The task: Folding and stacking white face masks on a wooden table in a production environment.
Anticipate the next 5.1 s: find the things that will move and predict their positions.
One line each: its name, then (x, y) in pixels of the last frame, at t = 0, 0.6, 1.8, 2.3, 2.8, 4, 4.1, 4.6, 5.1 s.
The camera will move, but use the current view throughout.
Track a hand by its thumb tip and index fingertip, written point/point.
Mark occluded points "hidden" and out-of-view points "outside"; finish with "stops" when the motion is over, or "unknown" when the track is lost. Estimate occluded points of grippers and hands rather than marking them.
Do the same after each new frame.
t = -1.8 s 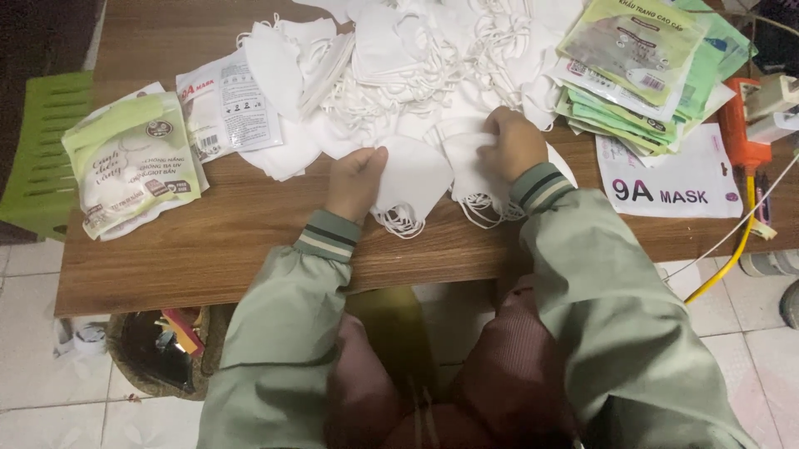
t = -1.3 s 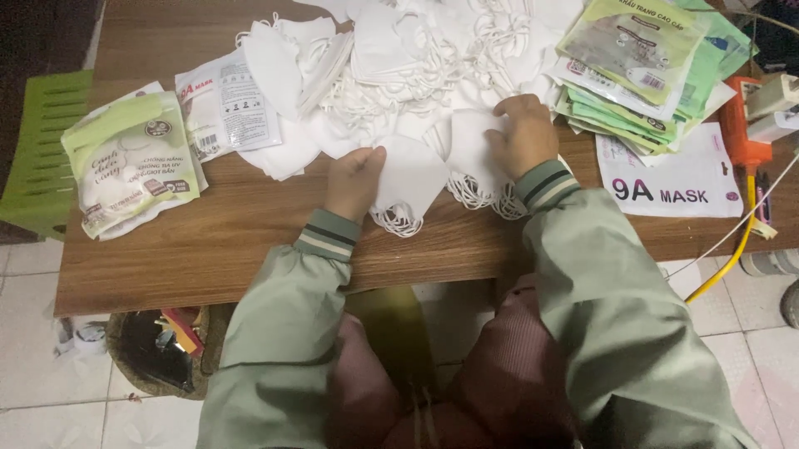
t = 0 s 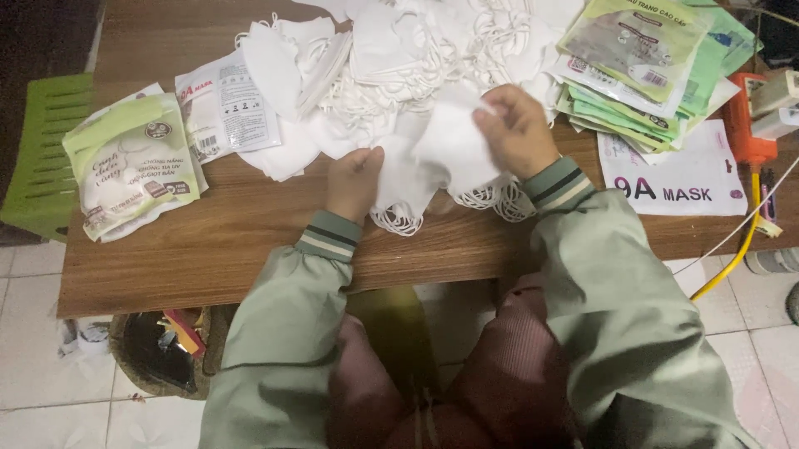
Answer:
white folded face mask: (456, 141) (420, 185) (422, 189) (413, 185) hidden hidden hidden hidden hidden
white folded face mask: hidden (496, 140) (478, 149) (477, 131) (422, 189) (416, 189) (415, 188) (398, 194) hidden
white folded face mask: hidden hidden hidden hidden (492, 144) (474, 155) (475, 144) (447, 158) (420, 189)
left hand: (378, 150)/(357, 173) (397, 157)/(391, 159) (395, 172)/(407, 161) (393, 162)/(397, 159) (407, 159)/(397, 158) (392, 158)/(389, 155) stops
right hand: (477, 112)/(478, 109) (425, 158)/(421, 155) (470, 165)/(494, 119) (496, 103)/(498, 101) (423, 170)/(418, 165) (485, 149)/(495, 136) (487, 136)/(497, 122) (455, 147)/(453, 141) (427, 178)/(427, 172)

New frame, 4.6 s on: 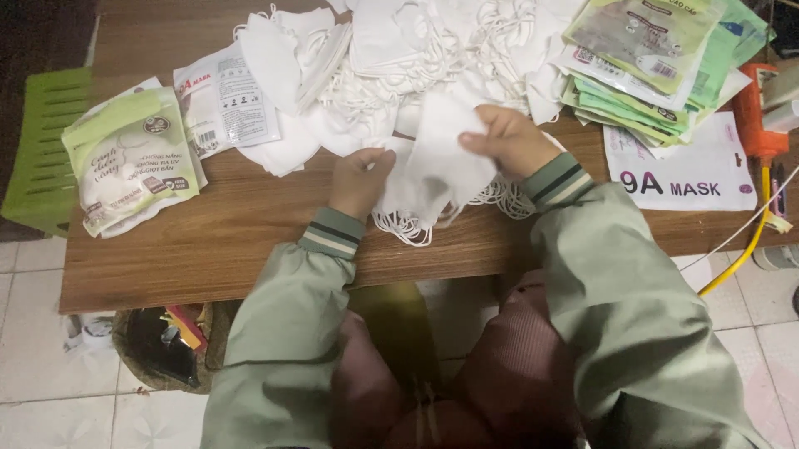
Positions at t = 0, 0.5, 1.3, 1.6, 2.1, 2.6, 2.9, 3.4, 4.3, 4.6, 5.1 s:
white folded face mask: (448, 150) (421, 182) (424, 186) (423, 186) (417, 187) (414, 180) (404, 187) hidden hidden hidden hidden
white folded face mask: hidden (483, 132) (469, 147) (470, 147) (469, 145) (471, 140) (449, 131) (416, 176) (423, 184) stops
left hand: (390, 149)/(388, 147) (391, 144)/(393, 150) (404, 153)/(395, 152) (401, 153)/(393, 153) (391, 155)/(386, 153) (384, 148)/(382, 148) (380, 144)/(384, 156) (398, 146)/(400, 144) (397, 163)/(407, 148) (404, 164)/(412, 152) (403, 165)/(412, 154)
right hand: (456, 138)/(455, 133) (428, 171)/(428, 165) (473, 162)/(490, 123) (473, 160)/(491, 115) (476, 156)/(493, 117) (490, 119)/(490, 107) (478, 102)/(485, 97) (429, 149)/(429, 145) (456, 156)/(474, 114) (464, 164)/(481, 114) (467, 158)/(481, 113)

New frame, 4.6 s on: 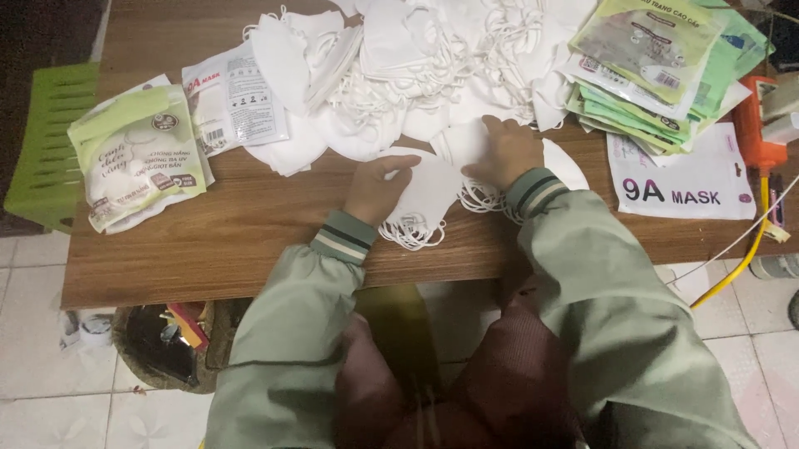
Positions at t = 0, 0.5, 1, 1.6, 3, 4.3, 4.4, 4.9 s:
white folded face mask: (469, 150) (470, 149) (471, 152) (471, 134) (424, 189) (414, 181) (409, 184) hidden
white folded face mask: hidden hidden hidden hidden (467, 152) (467, 153) (456, 172) (448, 180)
left hand: (409, 167)/(418, 155) (408, 167)/(417, 157) (408, 169)/(417, 158) (412, 152)/(410, 154) (403, 154)/(407, 154) (395, 147)/(388, 149) (398, 148)/(392, 152) (397, 153)/(396, 155)
right hand: (469, 168)/(486, 119) (471, 163)/(486, 119) (472, 163)/(484, 134) (462, 133)/(485, 108) (463, 173)/(480, 129) (473, 134)/(478, 121) (455, 154)/(455, 146) (445, 154)/(447, 153)

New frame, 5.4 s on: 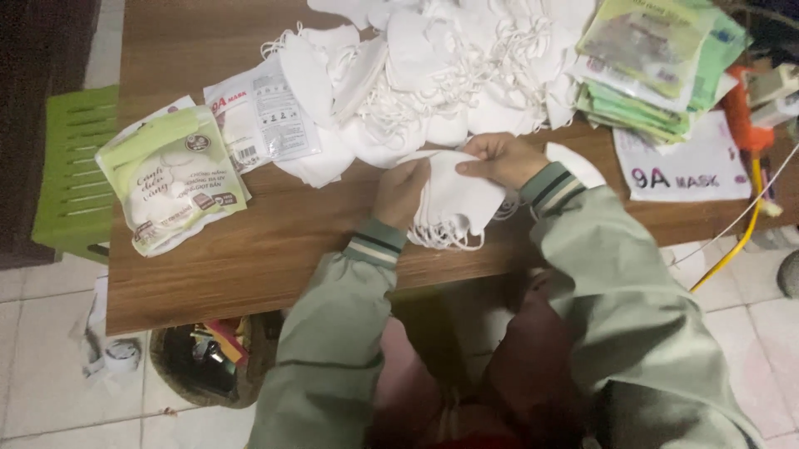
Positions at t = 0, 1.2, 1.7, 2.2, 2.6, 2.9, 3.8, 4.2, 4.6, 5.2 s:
stack of white masks: (436, 206) (447, 190) (462, 165) (458, 179) (458, 177) (473, 177) (464, 212) stops
white folded face mask: (459, 193) (437, 193) (445, 177) (445, 185) (442, 182) hidden hidden hidden hidden hidden
white folded face mask: hidden (490, 158) (489, 163) (494, 159) (508, 141) (476, 180) (516, 283) (516, 283) (516, 283) (479, 262)
left hand: (428, 157)/(431, 156) (413, 170)/(413, 169) (420, 154)/(425, 158) (420, 166)/(424, 158) (419, 158)/(413, 155) (438, 159)/(443, 155) (492, 273)/(487, 253) (497, 286)/(494, 259) (494, 283)/(489, 255) (457, 253)/(466, 239)
right hand: (456, 170)/(456, 166) (486, 170)/(501, 140) (493, 162)/(501, 145) (503, 145)/(500, 139) (525, 119)/(530, 114) (484, 159)/(486, 154) (495, 81)/(474, 39) (505, 70)/(495, 24) (513, 66)/(513, 14) (514, 213)/(508, 196)

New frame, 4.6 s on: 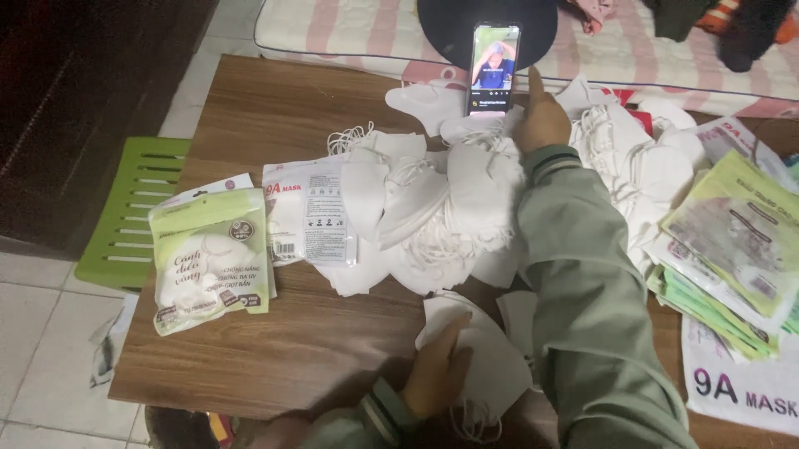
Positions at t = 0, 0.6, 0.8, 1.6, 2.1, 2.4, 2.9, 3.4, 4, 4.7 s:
white folded face mask: (487, 357) (459, 319) (449, 292) (390, 217) hidden hidden hidden hidden hidden hidden
white folded face mask: (518, 322) (518, 322) (518, 322) (485, 271) (447, 410) (433, 355) (438, 356) (432, 328) hidden hidden
white folded face mask: hidden hidden hidden hidden hidden (489, 228) (489, 224) (492, 222) (441, 237) (428, 237)
left hand: (467, 347)/(469, 315) (440, 303)/(451, 290) (428, 280)/(437, 264) (360, 206)/(359, 189) (424, 230)/(414, 217) (403, 219)/(404, 215) (397, 214)/(403, 215) (388, 210)/(396, 209) (421, 222)/(415, 216) (397, 212)/(406, 212)
right hand: (526, 118)/(533, 66) (504, 272)/(501, 253) (489, 276)/(502, 238) (496, 208)/(508, 191) (442, 241)/(443, 225) (483, 220)/(496, 202) (497, 213)/(504, 194) (512, 193)/(508, 186) (469, 217)/(461, 212) (491, 228)/(508, 200)

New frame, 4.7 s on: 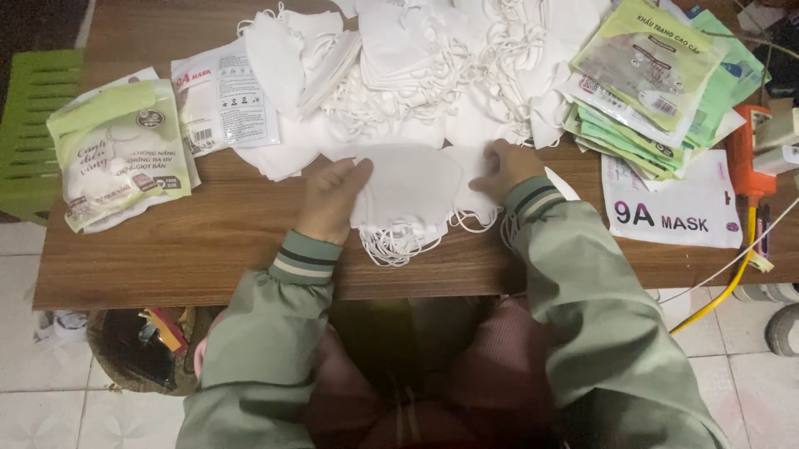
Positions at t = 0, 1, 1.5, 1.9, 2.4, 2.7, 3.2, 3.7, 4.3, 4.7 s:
stack of white masks: (406, 232) (406, 232) (406, 232) (406, 232) (406, 232) (406, 232) (406, 232) (389, 220) (478, 172) (481, 169)
white folded face mask: (474, 178) (480, 151) (426, 182) (409, 182) (387, 164) (391, 174) hidden hidden hidden hidden
white folded face mask: hidden hidden hidden (469, 203) (468, 184) (476, 140) (409, 188) (319, 139) (406, 191) (404, 198)
white folded face mask: hidden hidden hidden hidden hidden hidden hidden (398, 210) (489, 158) (489, 155)
left hand: (373, 158)/(383, 160) (360, 163)/(367, 166) (377, 163)/(379, 162) (376, 160)/(377, 156) (349, 153)/(328, 115) (359, 165)/(364, 152) (410, 169)/(399, 165) (277, 121)/(280, 117) (381, 173)/(374, 174) (392, 175)/(382, 174)
right hand: (472, 184)/(489, 156) (510, 125)/(516, 121) (458, 153)/(460, 147) (446, 161)/(447, 157) (468, 187)/(482, 159) (489, 134)/(496, 123) (427, 172)/(425, 161) (390, 220)/(409, 179) (498, 169)/(513, 132) (507, 140)/(508, 133)

